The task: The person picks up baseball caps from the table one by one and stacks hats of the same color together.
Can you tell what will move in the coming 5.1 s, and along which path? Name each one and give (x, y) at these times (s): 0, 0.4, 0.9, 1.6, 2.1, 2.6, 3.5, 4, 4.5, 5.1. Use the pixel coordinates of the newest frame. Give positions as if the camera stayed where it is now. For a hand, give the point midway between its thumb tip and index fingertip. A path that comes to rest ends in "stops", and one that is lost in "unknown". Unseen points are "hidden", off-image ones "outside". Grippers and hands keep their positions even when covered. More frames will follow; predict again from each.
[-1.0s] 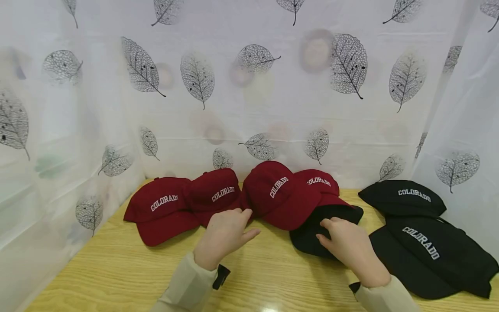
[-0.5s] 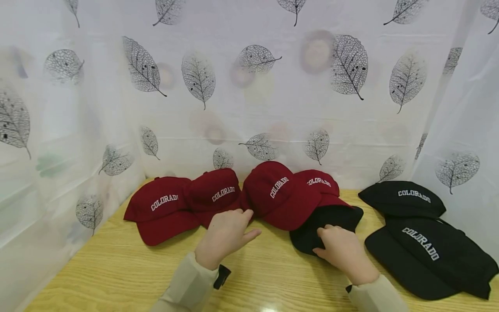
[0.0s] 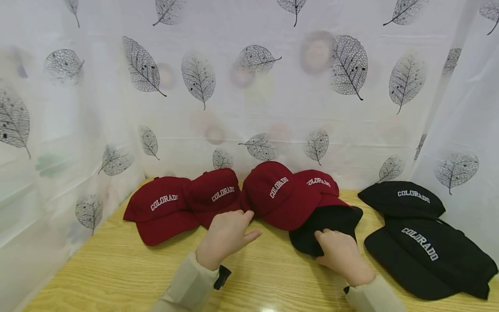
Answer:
plain black baseball cap: (321, 224) (323, 221) (329, 213) (325, 214) (330, 211) (331, 203) (339, 190) (323, 194) (300, 208) (287, 214)
left hand: (253, 231) (254, 231) (254, 232) (255, 232) (255, 231) (254, 231) (254, 231) (254, 226) (254, 200) (241, 193)
right hand: (318, 254) (324, 247) (328, 231) (345, 209) (355, 205) (368, 201) (388, 202) (370, 207) (348, 223) (327, 236)

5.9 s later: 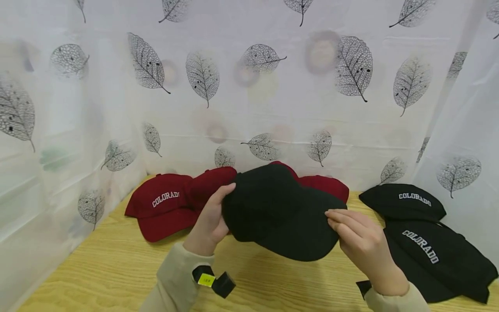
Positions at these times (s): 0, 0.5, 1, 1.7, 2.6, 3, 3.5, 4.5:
plain black baseball cap: (279, 211) (277, 216) (278, 214) (284, 199) (286, 193) (285, 190) (288, 187) (276, 190)
left hand: (239, 182) (241, 182) (244, 183) (257, 197) (253, 190) (256, 190) (263, 199) (252, 195)
right hand: (334, 223) (331, 220) (326, 217) (336, 205) (339, 204) (337, 205) (336, 206) (319, 215)

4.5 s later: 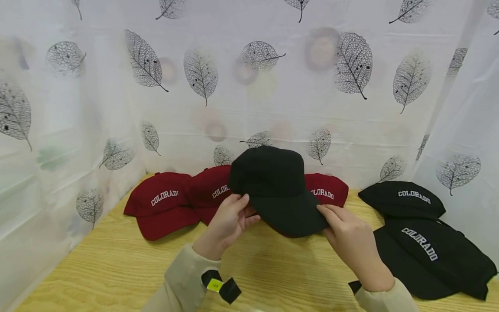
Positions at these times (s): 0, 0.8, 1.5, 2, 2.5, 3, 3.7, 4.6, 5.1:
plain black baseball cap: (275, 189) (282, 197) (293, 215) (299, 225) (300, 227) (303, 242) (307, 261) (318, 260) (324, 259)
left hand: (251, 194) (248, 189) (250, 194) (263, 203) (263, 204) (267, 215) (264, 237) (282, 262) (298, 286)
right hand: (318, 213) (335, 204) (355, 190) (356, 211) (359, 202) (348, 203) (332, 221) (350, 220) (343, 217)

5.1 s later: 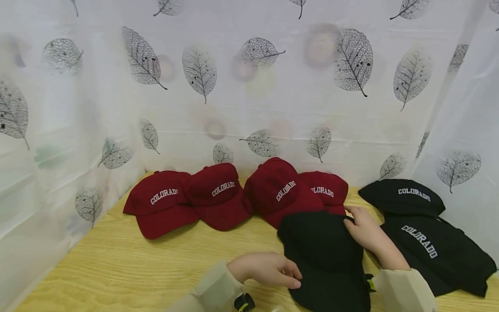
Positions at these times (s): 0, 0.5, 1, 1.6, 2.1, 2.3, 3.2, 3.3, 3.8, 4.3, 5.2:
left hand: (298, 284) (301, 286) (302, 285) (300, 284) (295, 276) (294, 273) (292, 275) stops
right hand: (343, 215) (332, 225) (335, 230) (336, 226) (341, 220) (347, 221) (367, 213) (372, 213) unknown

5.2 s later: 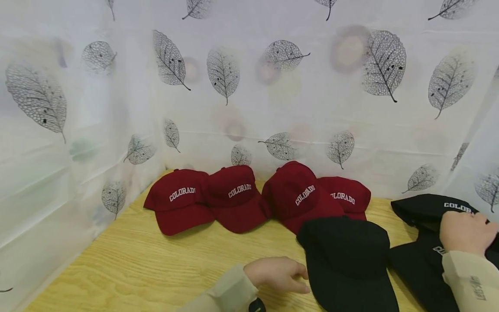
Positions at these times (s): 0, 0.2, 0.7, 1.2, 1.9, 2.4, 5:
black COLORADO baseball cap: (435, 211) (436, 205) (437, 184) (399, 166) (360, 161) (334, 173) (364, 225)
left hand: (308, 287) (307, 287) (302, 257) (299, 208) (299, 190) (309, 191) (316, 215)

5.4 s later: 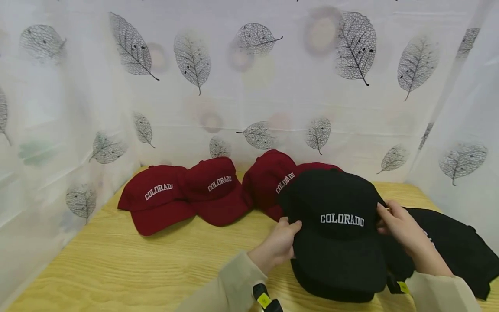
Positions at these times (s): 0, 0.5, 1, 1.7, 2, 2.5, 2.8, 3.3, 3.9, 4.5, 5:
black COLORADO baseball cap: (336, 225) (336, 237) (333, 243) (330, 250) (331, 251) (329, 253) (329, 253) (327, 254) (324, 260) (325, 264) (319, 268)
left hand: (296, 217) (299, 231) (297, 234) (284, 221) (285, 229) (283, 223) (284, 224) (285, 216) (290, 216) (291, 221) (298, 224)
right hand: (377, 208) (374, 216) (376, 220) (374, 227) (372, 229) (374, 231) (373, 231) (355, 212) (348, 219) (343, 225) (338, 225)

